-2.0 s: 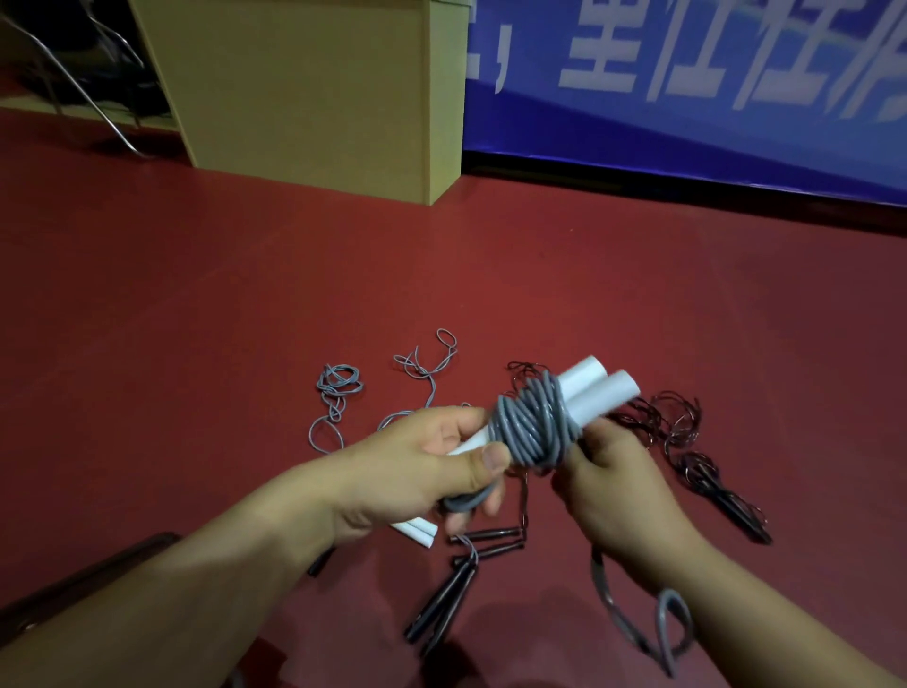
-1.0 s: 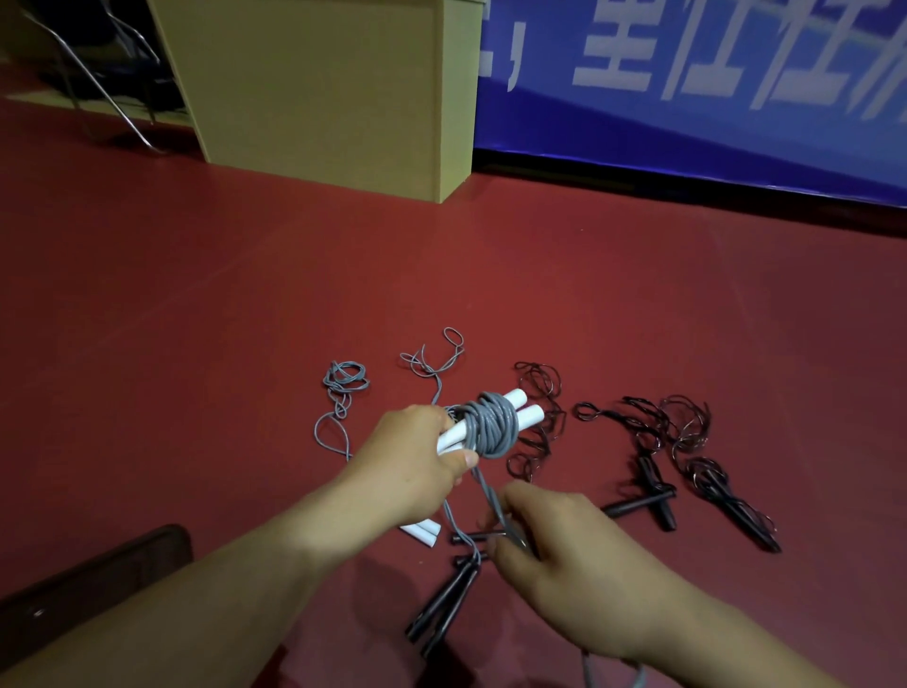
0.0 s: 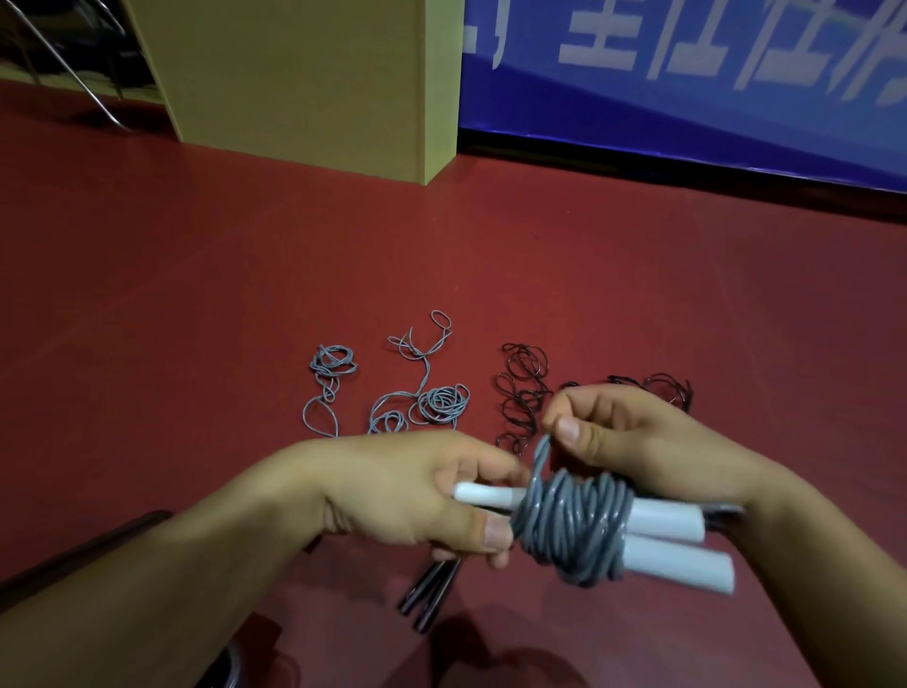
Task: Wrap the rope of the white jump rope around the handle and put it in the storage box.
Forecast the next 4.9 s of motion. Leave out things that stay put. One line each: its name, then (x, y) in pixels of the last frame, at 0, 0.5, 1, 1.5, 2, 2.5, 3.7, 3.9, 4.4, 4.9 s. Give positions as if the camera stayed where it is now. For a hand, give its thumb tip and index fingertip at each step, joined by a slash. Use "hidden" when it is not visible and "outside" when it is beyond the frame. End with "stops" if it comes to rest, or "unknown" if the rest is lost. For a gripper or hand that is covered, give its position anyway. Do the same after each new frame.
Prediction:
white-handled gray jump rope: (574, 525) (527, 381) (492, 374) (485, 382) (479, 422) (516, 490) (500, 421) (503, 431) (514, 435) (520, 437)
left hand: (516, 538)/(532, 536) (492, 416)/(503, 415) (475, 400)/(473, 422) (470, 404)/(445, 411) (464, 436)/(440, 419) (495, 455)/(504, 447) (504, 420)/(497, 432) (504, 431)/(499, 440) (516, 443)/(514, 444) (529, 446)/(522, 450)
right hand: (548, 429)/(553, 450) (521, 417)/(524, 448) (496, 446)/(518, 475) (508, 443)/(522, 461) (495, 459)/(501, 468) (526, 412)/(527, 439) (513, 410)/(500, 395) (512, 420)/(485, 415) (515, 440)/(506, 422) (520, 422)/(510, 421)

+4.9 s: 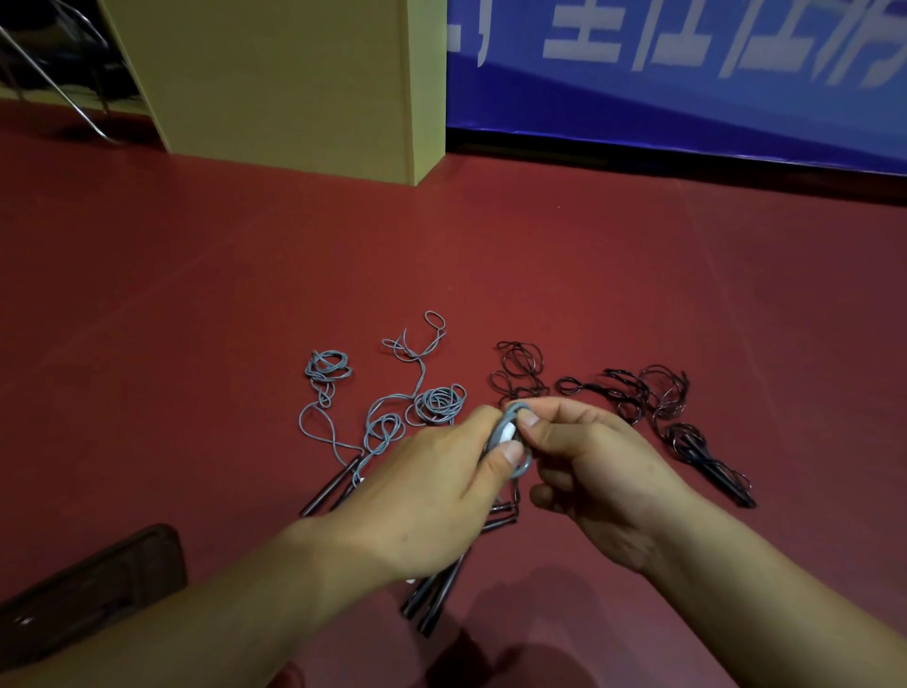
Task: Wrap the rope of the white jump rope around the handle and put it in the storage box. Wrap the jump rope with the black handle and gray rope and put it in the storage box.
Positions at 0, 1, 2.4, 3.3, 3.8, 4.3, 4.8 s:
white-handled gray jump rope: (510, 436) (226, 573) hidden hidden hidden hidden hidden
black-handled gray jump rope: (434, 589) (434, 589) (434, 589) (452, 560) (446, 575) (419, 428) (450, 424)
left hand: (519, 444)/(513, 448) (281, 445)/(293, 484) (204, 613)/(219, 616) (477, 568)/(443, 558) (457, 589)/(451, 580) (439, 434)/(451, 431) (470, 448)/(474, 451)
right hand: (510, 420)/(499, 420) (300, 413)/(297, 415) (202, 587)/(207, 579) (521, 520)/(531, 531) (505, 504)/(501, 516) (515, 363)/(485, 421) (537, 386)/(508, 399)

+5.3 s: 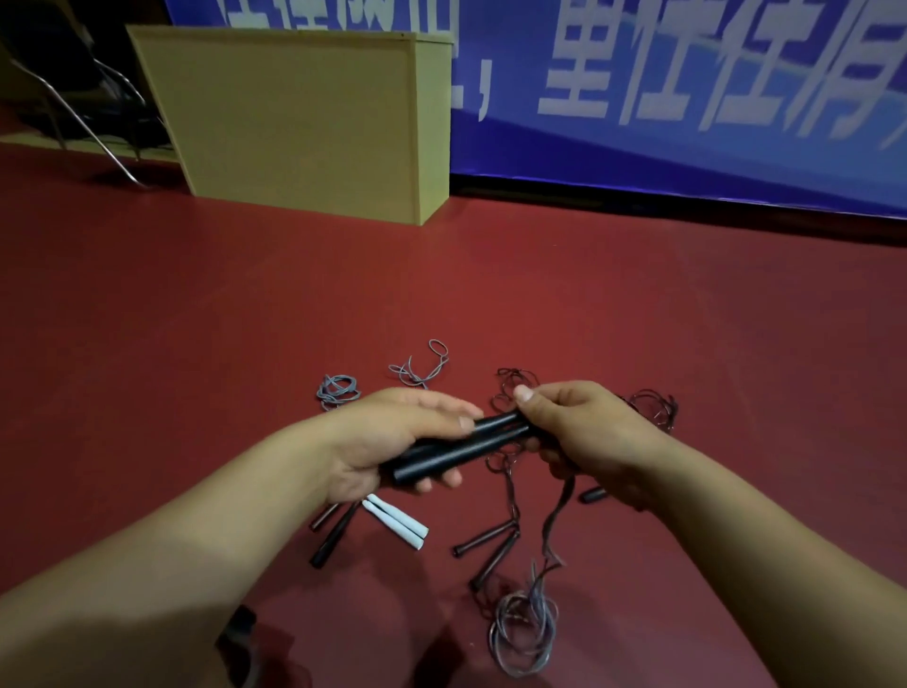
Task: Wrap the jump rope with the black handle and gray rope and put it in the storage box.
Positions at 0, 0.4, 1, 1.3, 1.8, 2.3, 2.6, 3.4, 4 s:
black-handled gray jump rope: (465, 444) (523, 372) (468, 362) (458, 355) (375, 331) (449, 401) (496, 427) (512, 459) (477, 397)
left hand: (475, 421)/(485, 419) (498, 438)/(509, 437) (488, 373)/(515, 383) (474, 364)/(492, 376) (388, 346)/(391, 352) (436, 429)/(428, 436) (466, 452)/(484, 460) (500, 479)/(518, 489) (481, 423)/(480, 422)
right hand: (512, 386)/(512, 423) (574, 369)/(559, 397) (516, 410)/(496, 417) (500, 406)/(489, 435) (512, 403)/(517, 453) (553, 403)/(565, 418) (559, 384)/(545, 403) (547, 389)/(549, 400) (518, 420)/(524, 443)

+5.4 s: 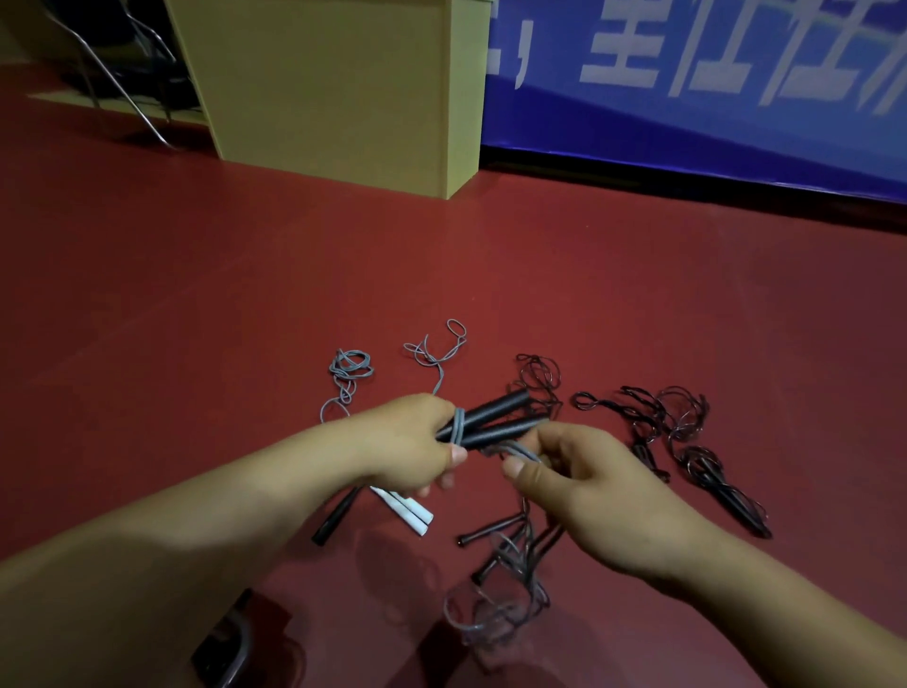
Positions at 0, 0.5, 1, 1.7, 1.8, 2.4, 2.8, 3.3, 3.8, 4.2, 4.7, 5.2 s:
black-handled gray jump rope: (472, 427) (534, 513) (555, 408) (470, 355) (465, 359) (460, 388) (516, 461) (544, 532) (554, 427) (478, 365) (445, 372) (499, 450)
left hand: (460, 446)/(469, 448) (503, 528)/(501, 532) (532, 455)/(543, 452) (462, 381)/(475, 392) (457, 385)/(468, 397) (451, 402)/(443, 415) (495, 482)/(482, 484) (519, 537)/(498, 531) (533, 462)/(547, 472) (465, 387)/(477, 403) (434, 391)/(430, 408) (475, 471)/(455, 468)
right hand: (503, 456)/(529, 484) (521, 455)/(547, 439) (534, 439)/(537, 462) (544, 403)/(563, 449) (549, 401)/(560, 445) (521, 429)/(513, 458) (560, 399)/(557, 423) (530, 456)/(555, 456) (556, 434)/(558, 462) (550, 439)/(541, 443) (551, 452)/(524, 471) (546, 411)/(538, 442)

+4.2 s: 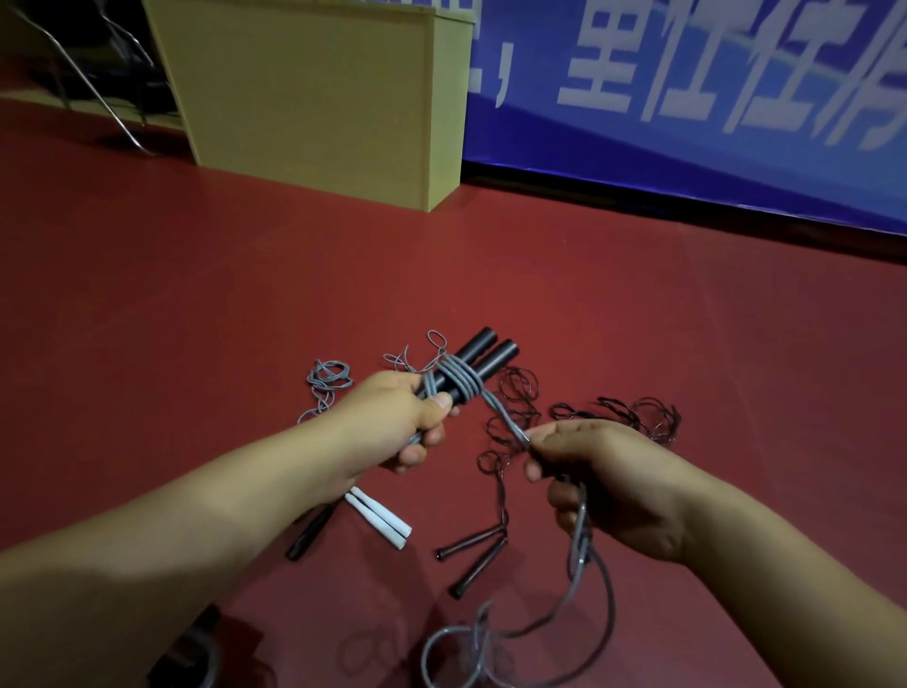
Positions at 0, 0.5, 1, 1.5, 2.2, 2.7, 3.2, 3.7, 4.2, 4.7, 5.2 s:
black-handled gray jump rope: (458, 376) (425, 382) (477, 460) (525, 508) (508, 403) (465, 372) (457, 406) (515, 455) (550, 487) (511, 390) (471, 387)
left hand: (445, 398)/(457, 414) (413, 401)/(410, 419) (453, 481)/(434, 479) (488, 525)/(485, 529) (488, 439)/(500, 444) (446, 403)/(449, 415) (443, 428)/(441, 436) (478, 476)/(456, 474) (504, 517)/(502, 516) (481, 436)/(500, 435) (451, 410)/(453, 424)
right hand: (527, 448)/(519, 453) (529, 461)/(503, 481) (524, 421)/(516, 451) (534, 429)/(552, 442) (524, 421)/(510, 446) (516, 432)/(519, 449) (521, 434)/(531, 460) (540, 415)/(546, 425) (549, 413)/(576, 438) (542, 408)/(536, 443) (516, 428)/(514, 452)

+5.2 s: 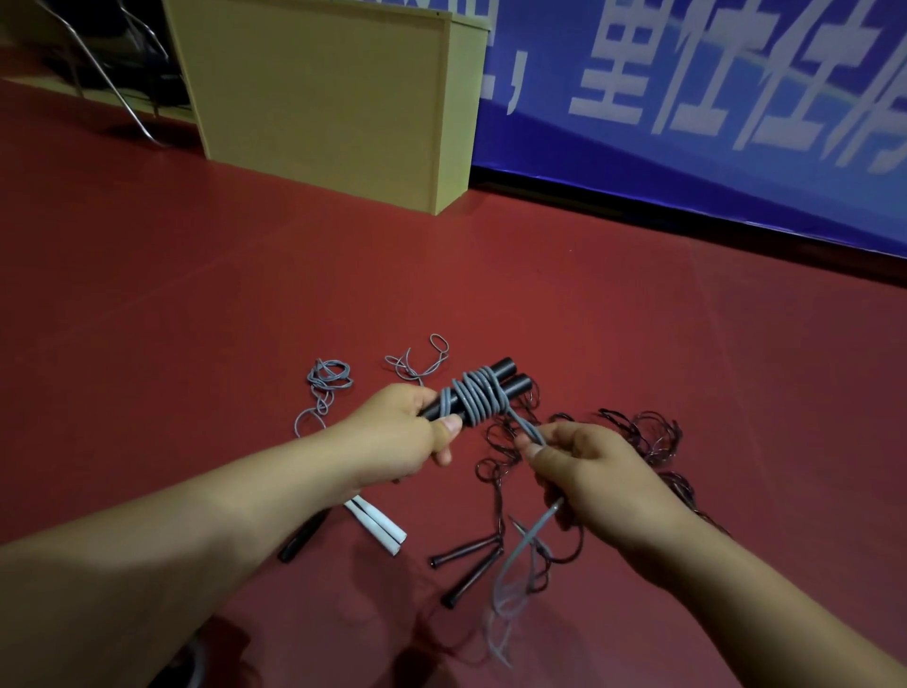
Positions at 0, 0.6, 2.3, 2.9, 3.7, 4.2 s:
black-handled gray jump rope: (476, 396) (451, 396) (561, 419) (477, 393) (474, 387) (483, 468)
left hand: (455, 418)/(457, 433) (436, 412)/(425, 432) (531, 455)/(537, 462) (459, 407)/(442, 438) (456, 405)/(443, 425) (461, 481)/(447, 477)
right hand: (521, 440)/(518, 465) (537, 432)/(525, 445) (529, 458)/(520, 469) (506, 475)/(507, 490) (483, 481)/(473, 495) (487, 500)/(482, 494)

